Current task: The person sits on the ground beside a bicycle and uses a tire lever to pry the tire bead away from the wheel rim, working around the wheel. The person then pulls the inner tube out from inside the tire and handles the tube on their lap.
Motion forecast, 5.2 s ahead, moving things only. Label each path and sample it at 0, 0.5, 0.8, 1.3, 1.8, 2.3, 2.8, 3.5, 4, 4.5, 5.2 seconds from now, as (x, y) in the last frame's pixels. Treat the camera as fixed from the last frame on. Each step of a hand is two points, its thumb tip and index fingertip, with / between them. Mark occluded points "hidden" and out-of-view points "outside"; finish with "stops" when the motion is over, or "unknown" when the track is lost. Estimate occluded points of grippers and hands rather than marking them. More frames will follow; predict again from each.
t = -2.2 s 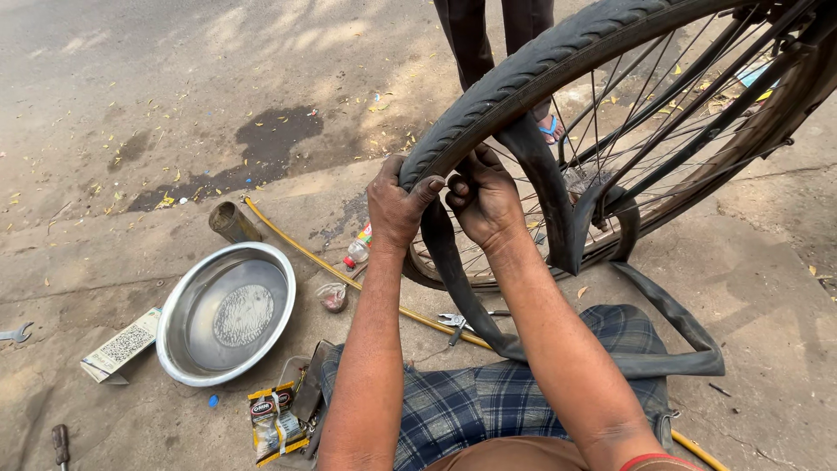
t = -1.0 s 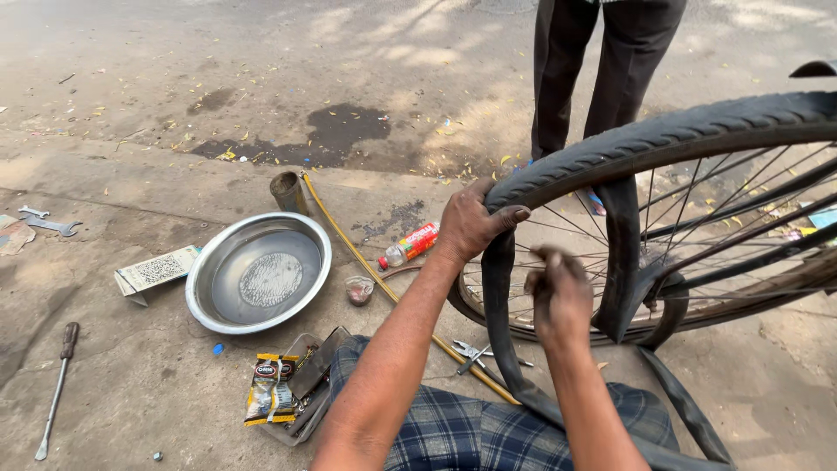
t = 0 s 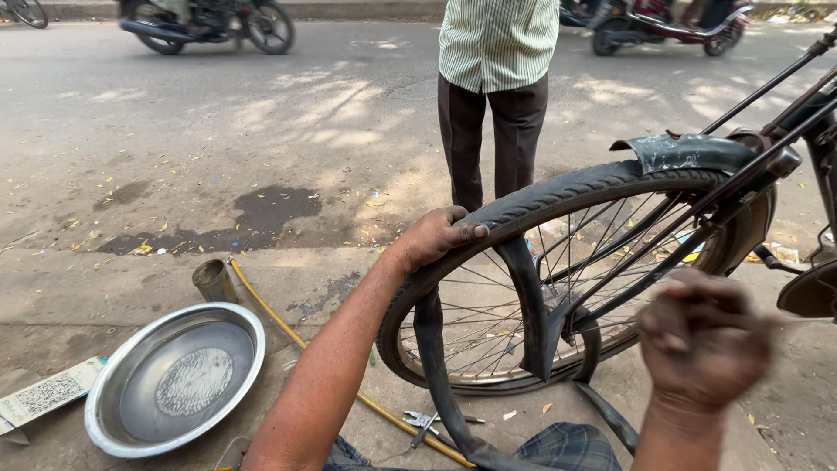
black rubber inner tube: (464, 442) (505, 274) (471, 314) (467, 345) (480, 330) (466, 322) (470, 336) (481, 330) (495, 392) (461, 346) (543, 404)
bicycle wheel with black tire: (562, 275) (559, 284) (571, 274) (553, 296) (544, 299) (548, 295) (550, 291) (552, 292) (559, 296) (573, 286) (560, 273)
left hand: (485, 231)/(474, 230) (486, 238)/(473, 231) (492, 245)/(473, 232) (506, 230)/(515, 258) (493, 232)/(490, 242) (498, 232)/(489, 239) (495, 236)/(486, 238) (482, 243)/(495, 262) (480, 256)/(485, 268) (482, 250)/(489, 266) (448, 207)/(444, 214)
right hand: (748, 309)/(689, 288) (489, 276)/(511, 268) (455, 322)/(465, 316) (484, 301)/(493, 276) (481, 322)/(487, 317) (493, 304)/(484, 286) (473, 308)/(480, 287) (488, 301)/(498, 293) (487, 340)/(480, 322) (485, 307)/(485, 285) (550, 424)/(560, 421)

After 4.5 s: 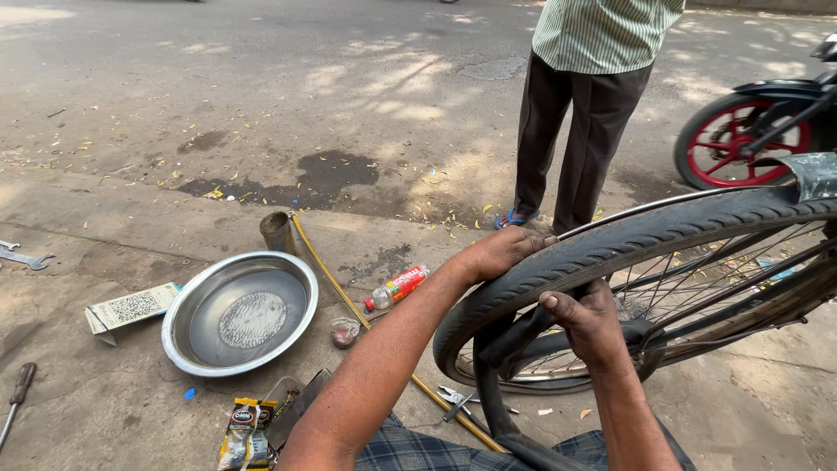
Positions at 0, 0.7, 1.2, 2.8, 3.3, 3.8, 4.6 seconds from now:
black rubber inner tube: (517, 334) (584, 405) (528, 408) (490, 302) (510, 300) (495, 285) (476, 298)
bicycle wheel with black tire: (641, 294) (625, 280) (606, 282) stops
left hand: (555, 240)/(558, 258) (522, 192)/(515, 198) (501, 443)/(512, 398) (361, 394)/(354, 388) (389, 414)/(382, 407) (433, 368)/(442, 378) (454, 413)/(454, 403)
right hand: (551, 299)/(553, 277) (590, 430)/(601, 429) (520, 445)/(522, 414) unknown

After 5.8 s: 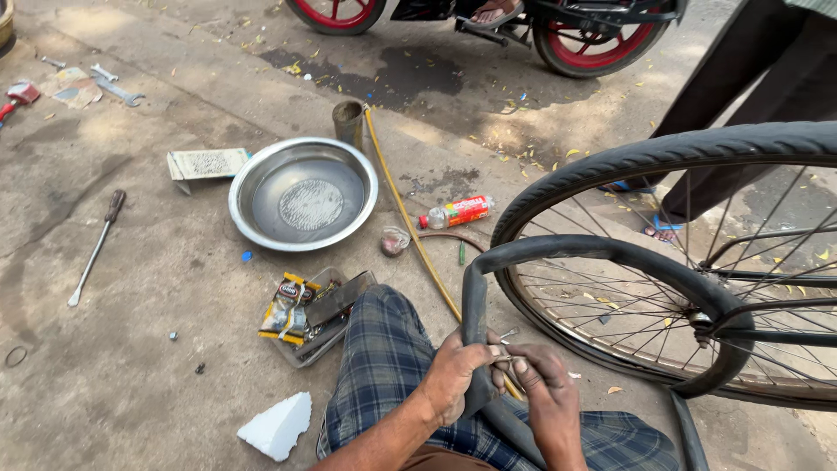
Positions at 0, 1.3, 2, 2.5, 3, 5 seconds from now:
black rubber inner tube: (562, 246) (591, 225) (616, 237) (601, 242) (645, 246) (536, 249)
left hand: (493, 348)/(498, 341) (513, 324)/(520, 301) (532, 351)/(535, 320) (536, 351)/(535, 321) (525, 359)/(525, 324) (486, 30)/(471, 16)
right hand: (520, 361)/(513, 350) (562, 348)/(566, 335) (570, 352)/(539, 362) (546, 356)/(530, 358) (526, 356)/(514, 372) outside

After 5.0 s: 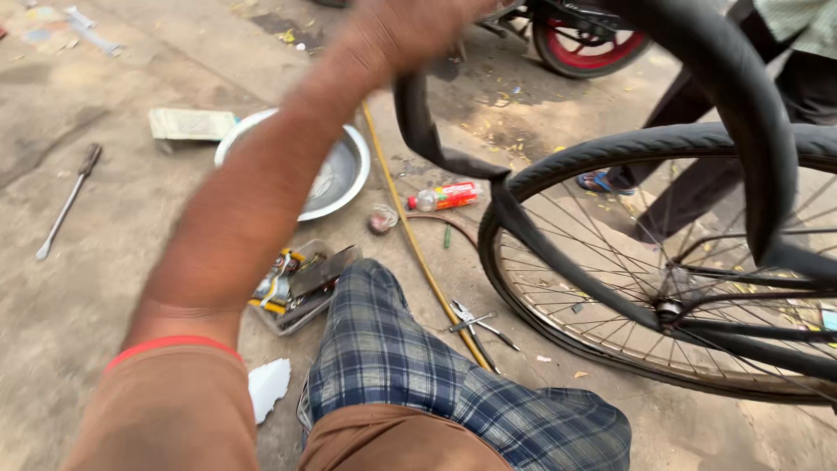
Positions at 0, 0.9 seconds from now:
black rubber inner tube: (523, 229) (533, 272)
left hand: (497, 15)/outside (371, 276)/(366, 240)
right hand: (793, 345)/(806, 354) (623, 396)/(632, 369)

